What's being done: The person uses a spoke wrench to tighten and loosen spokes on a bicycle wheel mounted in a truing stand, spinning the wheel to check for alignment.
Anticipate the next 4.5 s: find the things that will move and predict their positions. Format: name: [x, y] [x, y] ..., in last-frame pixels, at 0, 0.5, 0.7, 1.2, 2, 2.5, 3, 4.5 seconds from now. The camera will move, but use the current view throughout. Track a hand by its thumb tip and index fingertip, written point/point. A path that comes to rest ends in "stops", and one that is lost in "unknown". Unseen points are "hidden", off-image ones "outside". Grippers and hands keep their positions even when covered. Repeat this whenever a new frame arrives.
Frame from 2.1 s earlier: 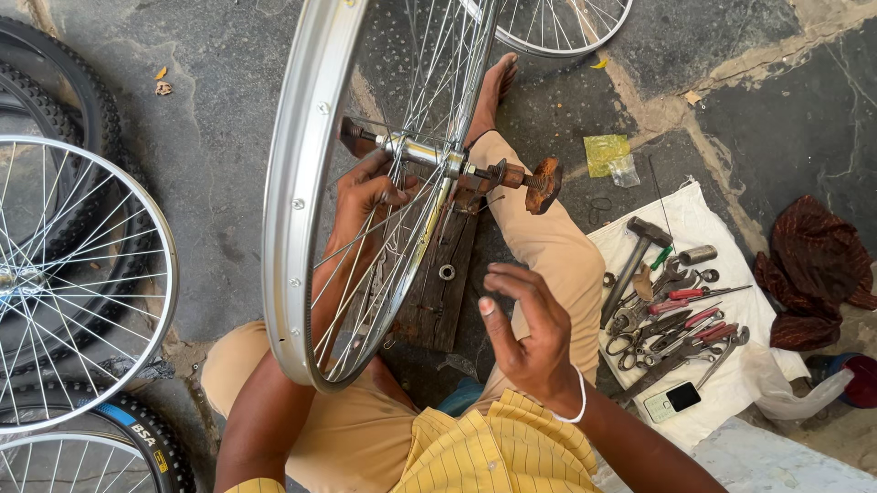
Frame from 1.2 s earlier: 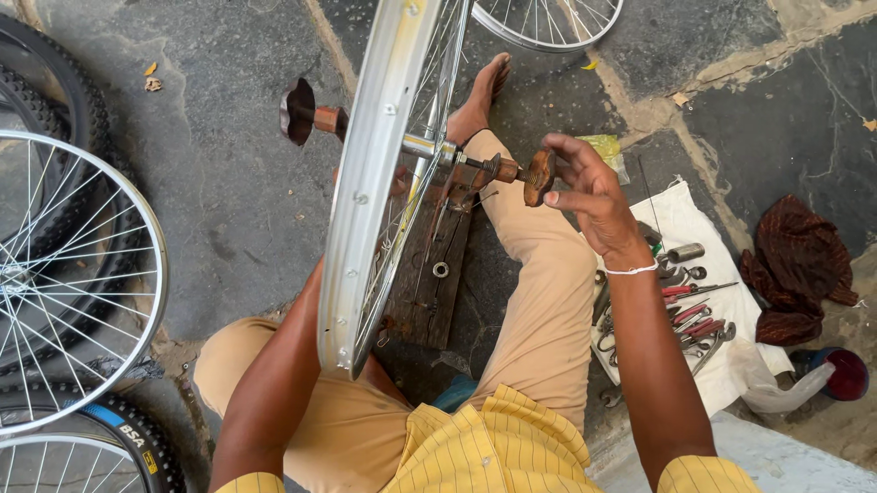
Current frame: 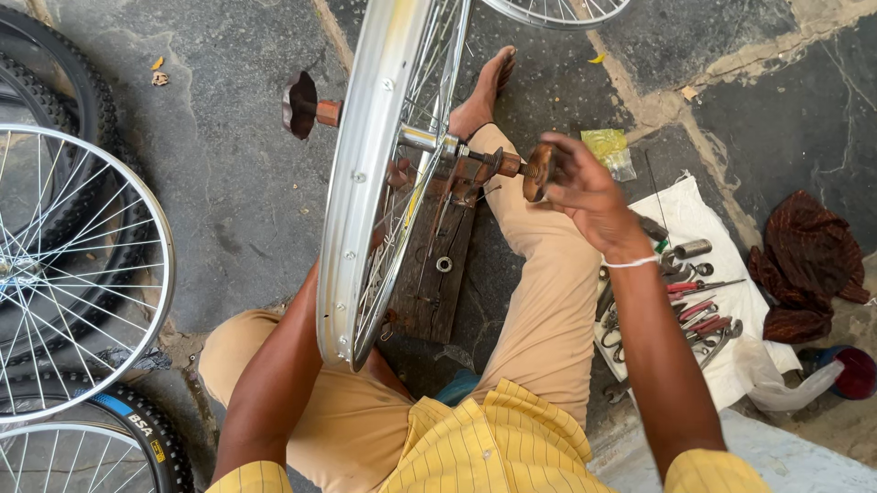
silver spoked bicycle wheel: [397, 137] [385, 149] [383, 156] [378, 114] stops
rusty orange truing stand knob: [539, 173] [524, 171] [517, 172] [501, 162] [512, 167] [516, 148] [523, 148] [519, 157]
dark brown truing stand knob: [300, 104] [300, 104] [300, 104] [299, 111] [297, 121] [289, 106] hidden [295, 86]
left hand: [385, 167]/[400, 168] [380, 163]/[395, 172] [381, 151]/[390, 163] [279, 97]/[266, 92] [307, 44]/[294, 75] [311, 41]/[291, 70] [310, 53]/[296, 59] [293, 46]/[295, 66]
right hand: [560, 173]/[545, 146] [545, 172]/[521, 168] [533, 178]/[519, 174] [545, 147]/[539, 139] [510, 157]/[514, 144] [486, 156]/[505, 138] [495, 154]/[512, 139] [511, 119]/[508, 130]

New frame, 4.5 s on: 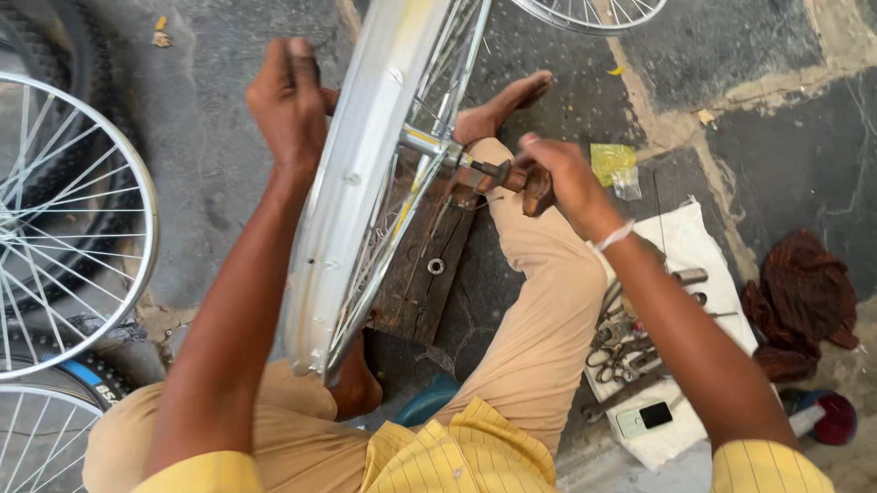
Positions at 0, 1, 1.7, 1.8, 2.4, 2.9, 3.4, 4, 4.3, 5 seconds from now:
silver spoked bicycle wheel: [395, 137] [392, 145] [381, 150] [375, 143] [391, 140] [391, 140] [391, 140] [391, 140] [406, 136] [416, 139]
rusty orange truing stand knob: [537, 189] hidden [533, 201] [533, 201] [528, 188] [530, 179] [525, 176] [531, 182] [524, 179] [537, 184]
dark brown truing stand knob: [304, 85] hidden hidden hidden [287, 103] [290, 78] [296, 106] stops
left hand: [306, 41]/[306, 61] [329, 60]/[309, 71] [318, 67]/[304, 57] [315, 65]/[304, 62] [314, 45]/[300, 62] [300, 50]/[298, 53] [269, 305]/[225, 281] [310, 367]/[215, 323] [363, 349]/[329, 338] [366, 350]/[345, 369]
right hand: [534, 147]/[528, 157] [485, 46]/[443, 24] [466, 147]/[456, 89] [403, 279]/[374, 248] [500, 188]/[517, 158] [526, 138]/[515, 158] [527, 131]/[515, 147] [535, 132]/[523, 148] [518, 154]/[526, 149] [531, 156]/[534, 156]

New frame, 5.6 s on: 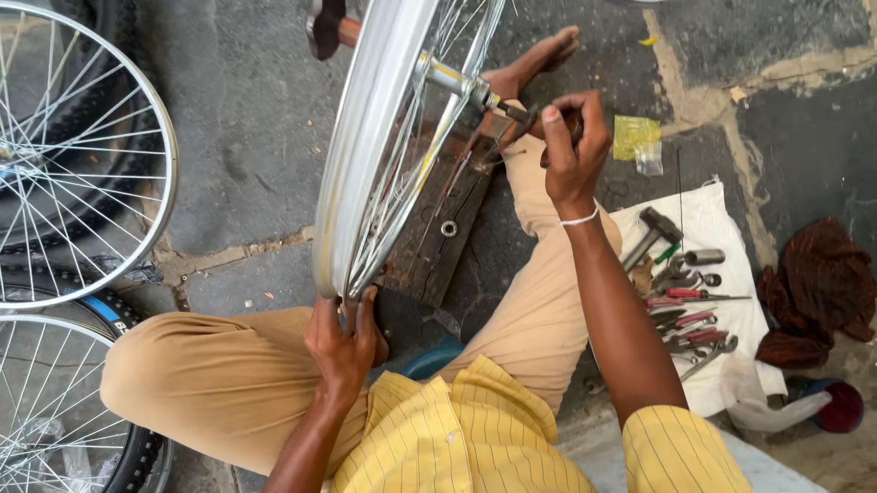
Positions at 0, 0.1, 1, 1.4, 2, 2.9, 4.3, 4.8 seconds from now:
silver spoked bicycle wheel: [418, 77] [423, 81] [432, 81] [434, 87] [455, 93] [460, 83] [465, 89] [453, 86]
left hand: [367, 296]/[346, 287] [361, 297]/[338, 290] [364, 300]/[345, 290] [314, 297]/[319, 277] [418, 58]/[430, 61] [383, 36]/[405, 61] [380, 49]/[406, 66] [396, 69]/[408, 38]
right hand: [554, 107]/[556, 115] [554, 106]/[560, 111] [536, 122]/[547, 96] [499, 124]/[515, 81] [508, 142]/[511, 96] [522, 128]/[511, 106] [504, 125]/[513, 99] [496, 116]/[505, 93]

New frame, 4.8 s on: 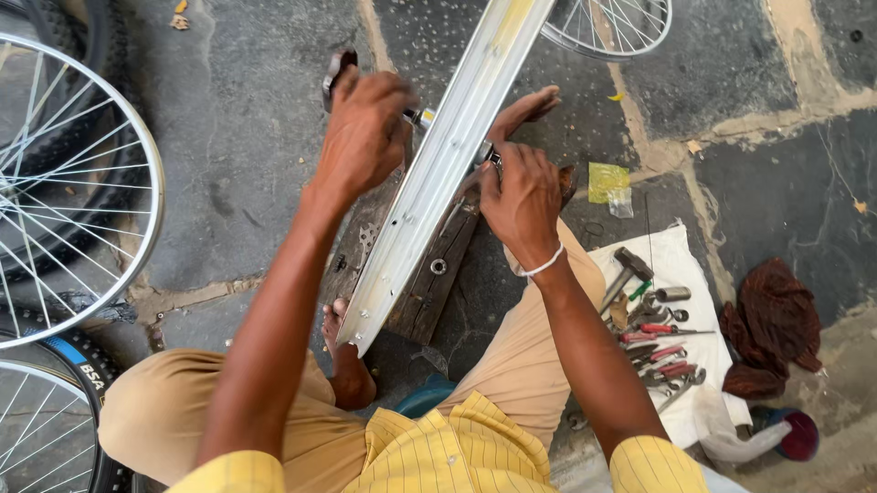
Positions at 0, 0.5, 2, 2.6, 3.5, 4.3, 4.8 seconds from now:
silver spoked bicycle wheel: [449, 137] [441, 135] [443, 137] [437, 132] stops
left hand: [397, 122]/[409, 95] [403, 124]/[414, 108] [411, 120]/[410, 115] [406, 114]/[405, 118] [401, 119]/[414, 108] [399, 139]/[412, 100] [402, 121]/[410, 115]
right hand: [490, 165]/[498, 145] [486, 164]/[497, 148] [495, 168]/[499, 161] [408, 315]/[417, 288] [380, 321]/[383, 306] [364, 347]/[374, 341] [371, 339]/[378, 329]

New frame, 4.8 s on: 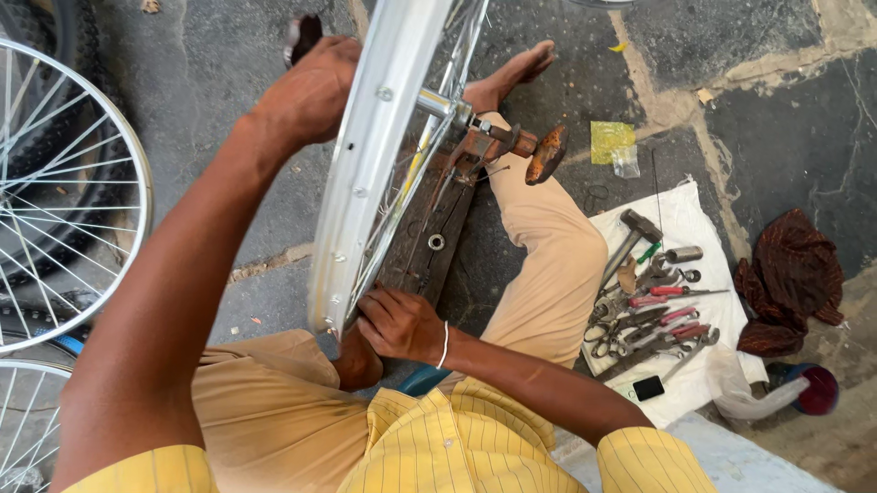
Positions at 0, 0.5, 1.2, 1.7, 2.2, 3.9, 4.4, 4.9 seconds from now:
silver spoked bicycle wheel: [408, 101] [400, 98] [404, 93] [413, 90] [363, 130] hidden hidden hidden
white keypad mobile phone: [640, 390] [640, 390] [640, 390] [640, 390] [640, 390] [640, 390] [643, 354] [662, 374]
left hand: [375, 92]/[384, 84] [392, 97]/[398, 49] [386, 98]/[392, 65] [395, 93]/[385, 46] [531, 80]/[510, 85] unknown
right hand: [362, 321]/[368, 310] [428, 284]/[421, 257] [406, 297]/[395, 273] [407, 295]/[413, 271] [401, 341]/[416, 331] [606, 313]/[625, 316] [596, 351]/[622, 366] [613, 324]/[629, 327]

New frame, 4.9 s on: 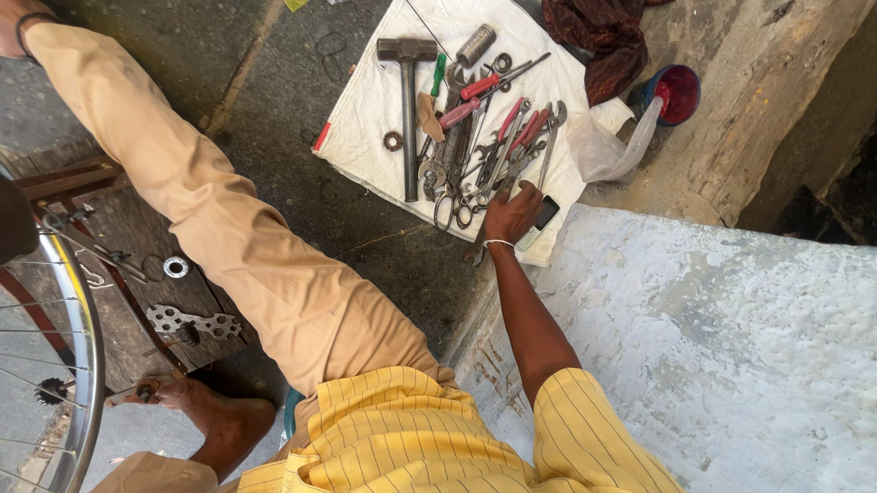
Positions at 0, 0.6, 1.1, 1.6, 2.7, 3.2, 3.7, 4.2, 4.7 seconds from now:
silver spoked bicycle wheel: hidden [54, 324] hidden hidden outside outside outside outside outside
pink-handled pliers: [507, 129] [507, 129] [507, 129] [510, 139] [532, 136] [346, 381] outside outside hidden
right hand: [504, 191]/[521, 184] [422, 135]/[446, 126] [490, 176]/[509, 169] [492, 158]/[502, 156] [561, 150]/[567, 133] [434, 257]/[410, 263] [160, 385]/[133, 317] [63, 355]/[90, 333] [226, 286]/[217, 259]

